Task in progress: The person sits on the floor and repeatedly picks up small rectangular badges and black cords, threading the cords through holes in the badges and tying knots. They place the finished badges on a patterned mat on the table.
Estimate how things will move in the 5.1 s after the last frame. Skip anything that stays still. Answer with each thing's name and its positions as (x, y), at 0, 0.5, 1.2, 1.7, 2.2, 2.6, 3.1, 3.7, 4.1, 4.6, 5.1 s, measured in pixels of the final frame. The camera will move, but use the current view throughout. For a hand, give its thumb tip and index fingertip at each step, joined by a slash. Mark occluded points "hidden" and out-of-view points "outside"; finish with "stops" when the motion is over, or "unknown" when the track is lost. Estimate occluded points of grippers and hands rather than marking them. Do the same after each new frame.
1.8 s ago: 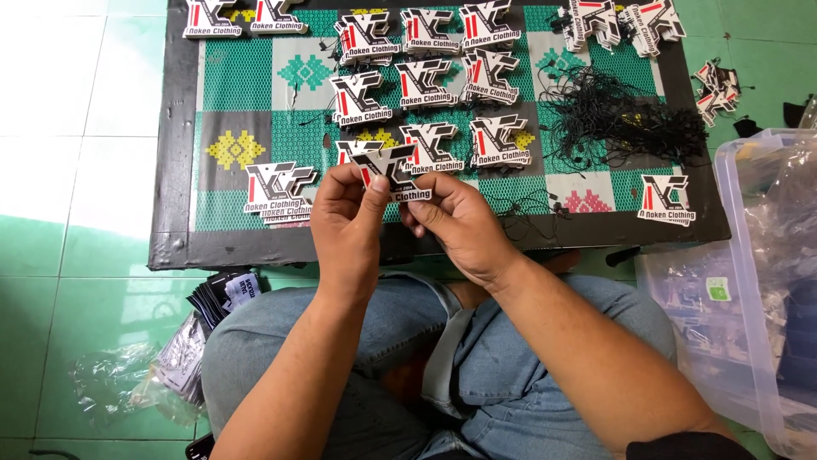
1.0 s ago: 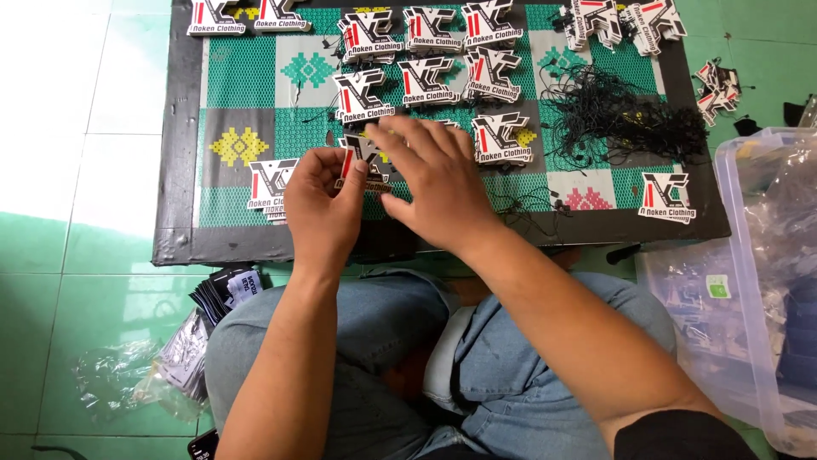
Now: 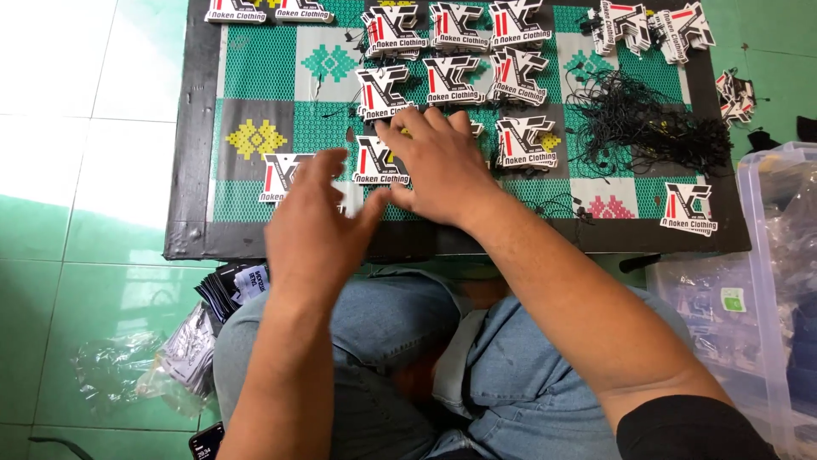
Noken Clothing logo badge: (285, 176) (297, 176) (315, 164) (450, 194) (455, 196) (465, 196) (470, 197) stops
left hand: (391, 196)/(344, 157) (304, 188)/(258, 165) (331, 167)/(313, 169) (460, 200)/(451, 194) (460, 197)/(460, 182) (463, 198)/(471, 184) (460, 197)/(471, 182) (455, 198)/(473, 187) stops
right hand: (393, 188)/(378, 133) (486, 207)/(488, 203) (497, 176)/(500, 178) (476, 184)/(492, 178) (474, 190)/(486, 187) (476, 190)/(490, 191) (477, 194)/(492, 187) (476, 199)/(470, 182) (478, 200)/(473, 185) (477, 202)/(486, 190) (480, 203)/(477, 188)

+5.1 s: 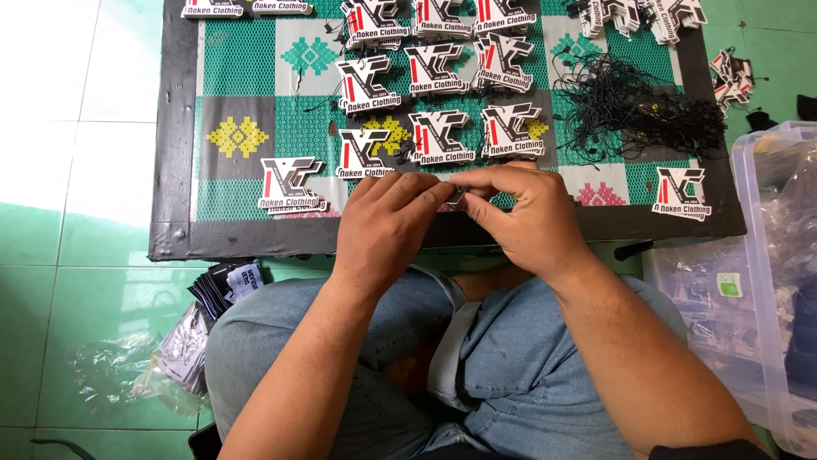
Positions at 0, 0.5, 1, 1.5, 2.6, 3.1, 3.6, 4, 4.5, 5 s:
Noken Clothing logo badge: (454, 195) (451, 202) (451, 204) (431, 185) (430, 186) (372, 150) (358, 153) stops
thin black cord: hidden hidden hidden hidden hidden hidden (480, 183) (494, 195) (496, 203) (486, 173)
left hand: (434, 197)/(452, 185) (434, 196)/(447, 188) (438, 199)/(447, 192) (416, 187)/(424, 179) (431, 196)/(424, 175) (376, 159)/(362, 145) (350, 166)/(324, 120) (350, 164)/(317, 124) (472, 206)/(480, 175) (438, 197)/(450, 187)
right hand: (462, 197)/(457, 180) (460, 205)/(455, 200) (465, 204)/(457, 200) (494, 179)/(490, 172) (447, 202)/(448, 185) (423, 196)/(423, 184) (492, 166)/(492, 163) (505, 192)/(506, 185) (496, 197)/(501, 196) (544, 147)/(530, 155)

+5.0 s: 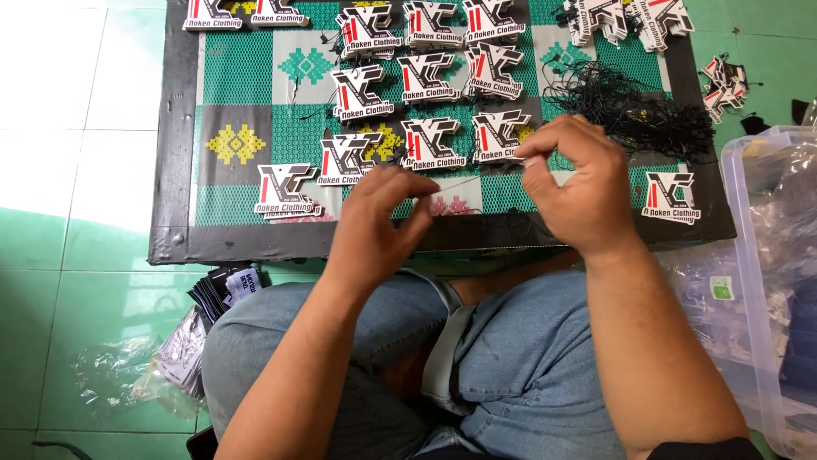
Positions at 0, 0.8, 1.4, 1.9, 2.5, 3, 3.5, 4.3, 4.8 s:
Noken Clothing logo badge: (285, 189) (285, 189) (287, 189) (278, 188) (430, 202) (437, 203) (439, 203) (437, 194) (429, 191)
thin black cord: (475, 178) (451, 201) (459, 195) (453, 207) (462, 180) (453, 188) (448, 194) (449, 188) (456, 188)
left hand: (428, 201)/(440, 191) (429, 211)/(447, 199) (281, 183)/(226, 171) (271, 184)/(248, 187) (423, 199)/(417, 191) (428, 205)/(422, 193) (433, 202)/(428, 192) (432, 201)/(433, 162) (417, 196)/(417, 162)
right hand: (531, 152)/(517, 160) (426, 212)/(421, 197) (461, 190)/(455, 182) (466, 194)/(451, 186) (479, 170)/(467, 159) (468, 177)/(454, 168) (464, 179)/(448, 172) (453, 187)/(444, 174) (462, 183)/(455, 184)

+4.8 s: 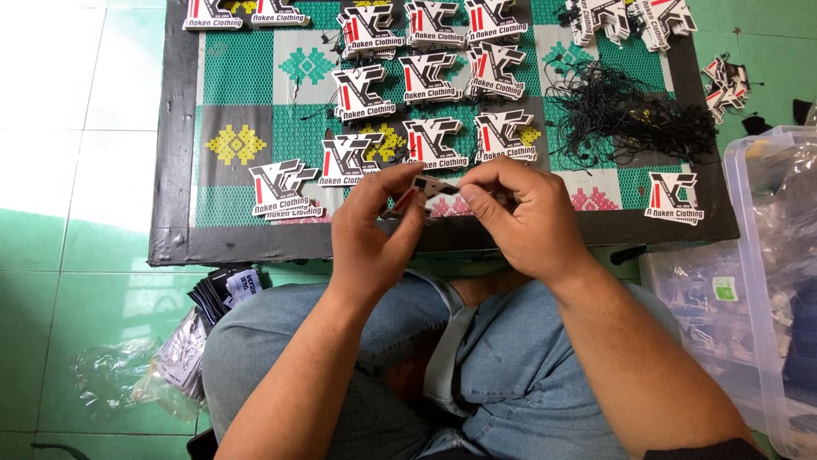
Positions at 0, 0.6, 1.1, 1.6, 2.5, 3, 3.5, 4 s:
Noken Clothing logo badge: (431, 193) (444, 218) (372, 178) (351, 158) stops
left hand: (419, 197)/(419, 163) (432, 222)/(413, 199) (372, 177)/(349, 156) (332, 151)/(315, 123) (338, 170)/(317, 133) (330, 177)/(322, 137) (288, 181)/(237, 171) (275, 194)/(249, 189)
right hand: (464, 185)/(457, 186) (454, 201)/(446, 195) (417, 218)/(406, 216) (430, 212)/(418, 205) (363, 198)/(346, 145) (365, 184)/(346, 143) (424, 138)/(417, 119) (446, 227)/(450, 214)

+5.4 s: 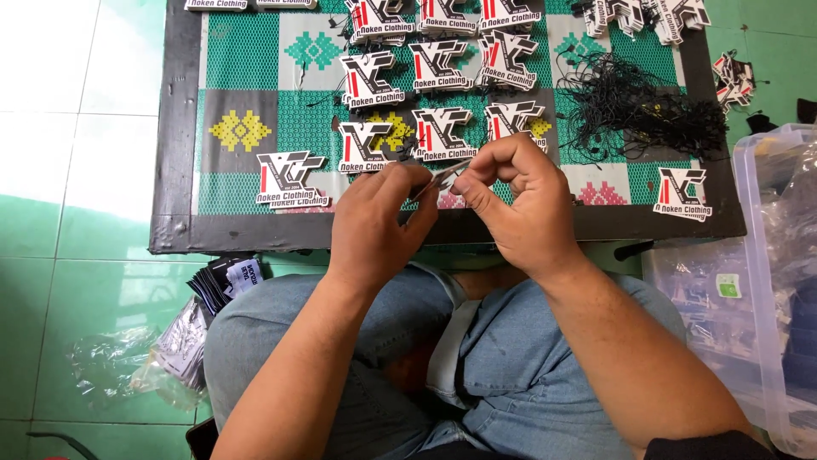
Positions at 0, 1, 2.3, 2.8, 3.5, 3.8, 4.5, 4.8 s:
Noken Clothing logo badge: (438, 181) (445, 185) (432, 179) (437, 179) (432, 186) (440, 193) (451, 193) (443, 199)
left hand: (433, 188)/(431, 180) (424, 180)/(438, 181) (425, 192)/(431, 180) (424, 189)/(434, 178) (429, 193)/(434, 180) (438, 197)/(446, 185) (434, 198)/(451, 190) (439, 200)/(458, 189)
right hand: (459, 175)/(475, 161) (450, 187)/(442, 167) (427, 231)/(392, 209) (429, 241)/(396, 214) (455, 184)/(469, 184) (457, 179)/(471, 181) (455, 190)/(456, 179) (460, 190)/(476, 178)

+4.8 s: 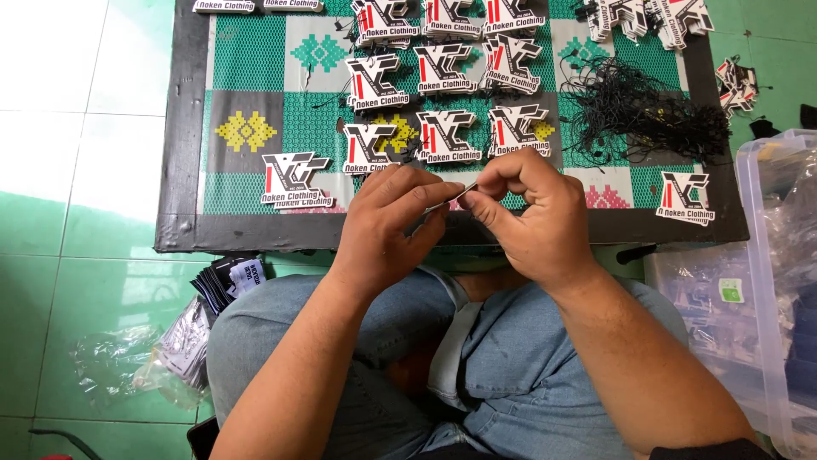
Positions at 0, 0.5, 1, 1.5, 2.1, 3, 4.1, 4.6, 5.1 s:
Noken Clothing logo badge: (449, 198) (441, 181) (459, 187) (454, 197) (464, 193) (451, 204) (463, 206) (452, 207) (434, 174)
left hand: (444, 201)/(463, 190) (428, 192)/(439, 177) (436, 193)/(452, 182) (439, 192)/(455, 190) (435, 196)/(455, 192) (458, 212)/(467, 193) (449, 206)/(463, 176) (443, 207)/(454, 186) (419, 187)/(416, 175)
right hand: (465, 190)/(481, 180) (468, 182)/(473, 168) (470, 183)/(483, 160) (462, 190)/(452, 178) (468, 194)/(470, 173) (467, 197)/(461, 189) (455, 193)/(460, 194) (462, 191)/(462, 188) (475, 175)/(472, 182)

